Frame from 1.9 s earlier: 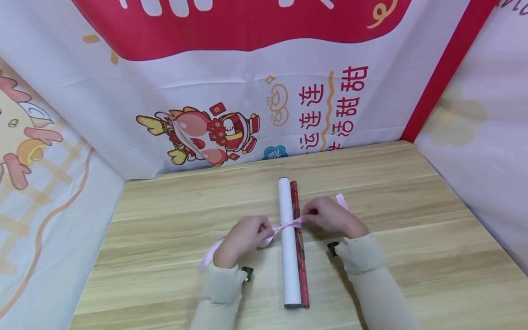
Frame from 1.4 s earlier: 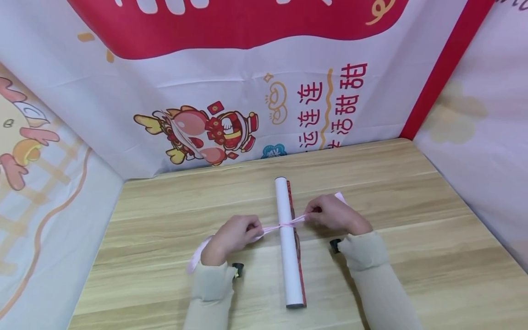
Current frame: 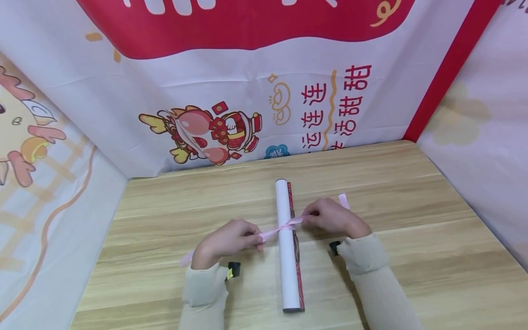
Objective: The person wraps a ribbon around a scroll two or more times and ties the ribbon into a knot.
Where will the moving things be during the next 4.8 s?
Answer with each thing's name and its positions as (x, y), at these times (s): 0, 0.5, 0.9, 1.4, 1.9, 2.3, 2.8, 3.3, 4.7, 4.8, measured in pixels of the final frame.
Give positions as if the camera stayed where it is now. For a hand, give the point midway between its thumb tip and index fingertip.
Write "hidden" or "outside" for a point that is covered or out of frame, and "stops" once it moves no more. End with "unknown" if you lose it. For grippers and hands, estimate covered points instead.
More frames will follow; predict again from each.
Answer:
left hand: (259, 243) (270, 231) (279, 216) (277, 208) (277, 209) (276, 206) (277, 207) (277, 207) (278, 214) (278, 212)
right hand: (299, 221) (299, 221) (297, 221) (297, 222) (297, 222) (297, 221) (297, 222) (298, 219) (313, 204) (311, 201)

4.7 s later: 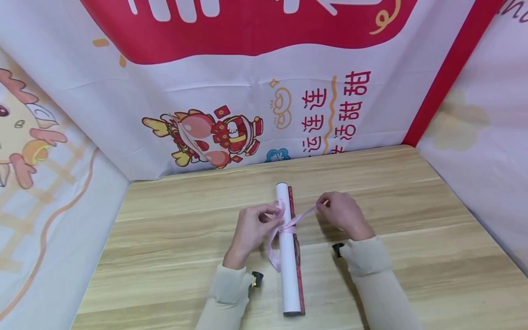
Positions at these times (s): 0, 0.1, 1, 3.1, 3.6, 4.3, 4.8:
right hand: (313, 206) (311, 204) (311, 187) (270, 185) (300, 199) (281, 267) (241, 275)

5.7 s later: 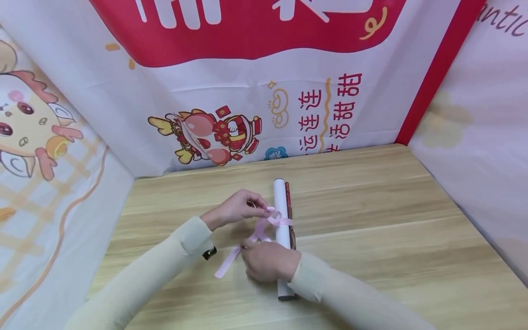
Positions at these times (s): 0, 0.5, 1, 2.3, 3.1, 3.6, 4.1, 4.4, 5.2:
right hand: (240, 260) (241, 266) (255, 254) (280, 228) (271, 219) (266, 216) (269, 214) (273, 212) (273, 225)

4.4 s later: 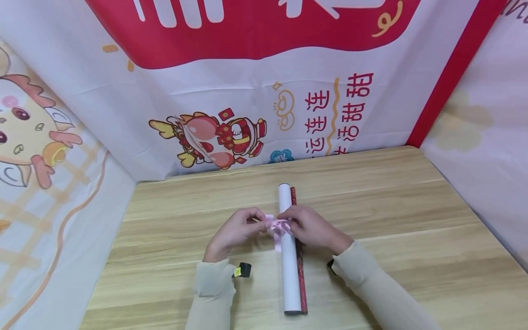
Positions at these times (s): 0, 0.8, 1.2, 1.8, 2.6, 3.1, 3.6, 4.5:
right hand: (278, 220) (279, 234) (283, 233) (278, 221) stops

